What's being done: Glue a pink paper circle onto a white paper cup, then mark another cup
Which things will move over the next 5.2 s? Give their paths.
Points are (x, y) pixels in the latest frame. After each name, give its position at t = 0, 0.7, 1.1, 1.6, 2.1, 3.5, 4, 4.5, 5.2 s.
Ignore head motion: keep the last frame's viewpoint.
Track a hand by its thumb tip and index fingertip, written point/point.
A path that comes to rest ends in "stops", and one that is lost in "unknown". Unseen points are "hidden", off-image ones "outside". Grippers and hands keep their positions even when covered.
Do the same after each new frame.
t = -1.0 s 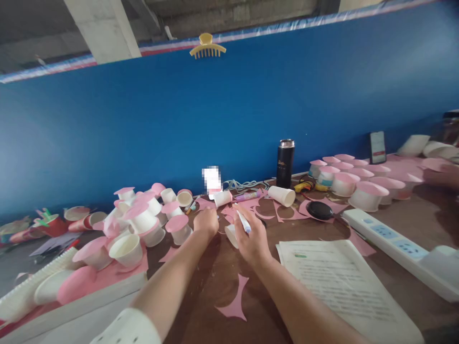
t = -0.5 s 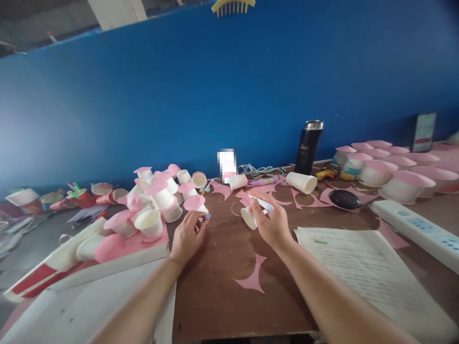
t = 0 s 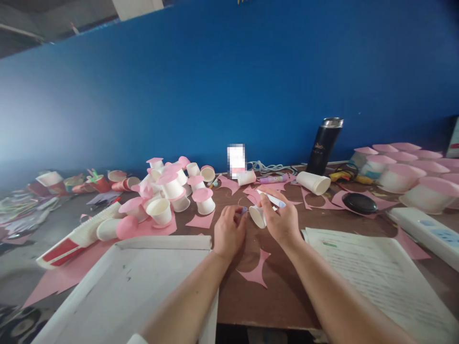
white paper cup: (258, 216) (262, 222) (265, 210) (263, 211) (261, 212) (257, 212) (251, 199) (245, 190) (245, 188)
white marker pen: (272, 199) (272, 200) (283, 194) (283, 194) (283, 194) (270, 195) (271, 195) (264, 200) (261, 202)
left hand: (244, 214)/(243, 211) (255, 227)/(254, 224) (250, 208)/(250, 206) (259, 213)/(257, 208) (248, 210)/(248, 205) (248, 211)/(250, 208) (246, 211)/(251, 207) (247, 210)/(248, 209) (244, 210)/(244, 212)
right hand: (263, 195)/(258, 189) (262, 195)/(260, 188) (271, 189)/(268, 184) unknown

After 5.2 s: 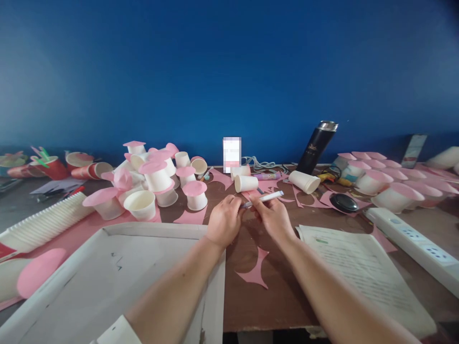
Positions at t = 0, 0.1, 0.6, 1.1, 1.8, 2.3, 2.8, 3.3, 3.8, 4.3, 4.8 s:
white paper cup: (247, 183) (247, 184) (248, 183) (250, 183) (233, 202) (233, 208) (232, 207) (232, 207) (228, 205) (210, 200) (213, 199)
white marker pen: (265, 199) (254, 193) (221, 193) hidden hidden (221, 195) stops
black-handled scissors: hidden hidden hidden hidden (272, 201) (266, 198) (256, 216) (260, 227) stops
bunch of pink paper offcuts: hidden hidden hidden (266, 193) (266, 193) (266, 193) (266, 193) (266, 193) (266, 187) (251, 220) hidden
left hand: (244, 207)/(243, 209) (238, 205)/(237, 205) (222, 204)/(218, 203) (240, 188)/(238, 189) (226, 207)/(221, 216) (225, 218)/(223, 224) (223, 218)/(223, 222) (225, 218)/(223, 221) (220, 214)/(220, 220) (204, 211)/(206, 217) (207, 210)/(209, 216)
right hand: (250, 196)/(253, 206) (252, 196)/(253, 199) (259, 198)/(258, 196) (265, 196)/(261, 193) (288, 189)/(284, 184) (267, 210)/(267, 205) (269, 229)/(264, 218) (265, 203)/(266, 202) (275, 196)/(272, 200) (260, 217)/(262, 215) outside

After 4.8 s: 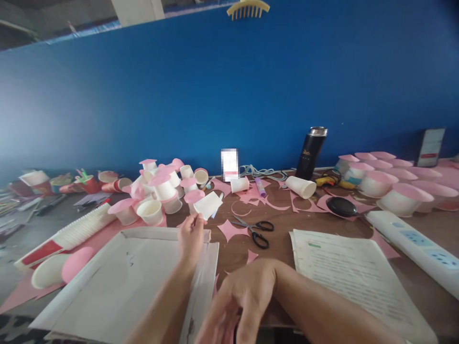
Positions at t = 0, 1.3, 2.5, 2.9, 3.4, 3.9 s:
white paper cup: (208, 205) (216, 207) (223, 213) (223, 215) (221, 215) (219, 215)
white cup with pink circle: (240, 184) (240, 184) (212, 174) (196, 166) (188, 164) (182, 173)
left hand: (201, 215)/(205, 220) (208, 215)/(212, 225) (215, 222)/(220, 229) (215, 224)/(217, 234) (217, 225)/(222, 232) (220, 228)/(224, 234)
right hand: outside (245, 196)/(253, 192) (219, 180)/(222, 182) (204, 174)/(206, 175) (198, 156)/(199, 156) (189, 167)/(188, 167)

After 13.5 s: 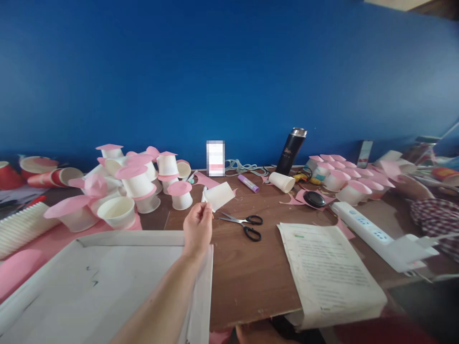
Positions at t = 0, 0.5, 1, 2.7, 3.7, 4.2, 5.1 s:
white paper cup: (219, 196) (217, 196) hidden (224, 210) stops

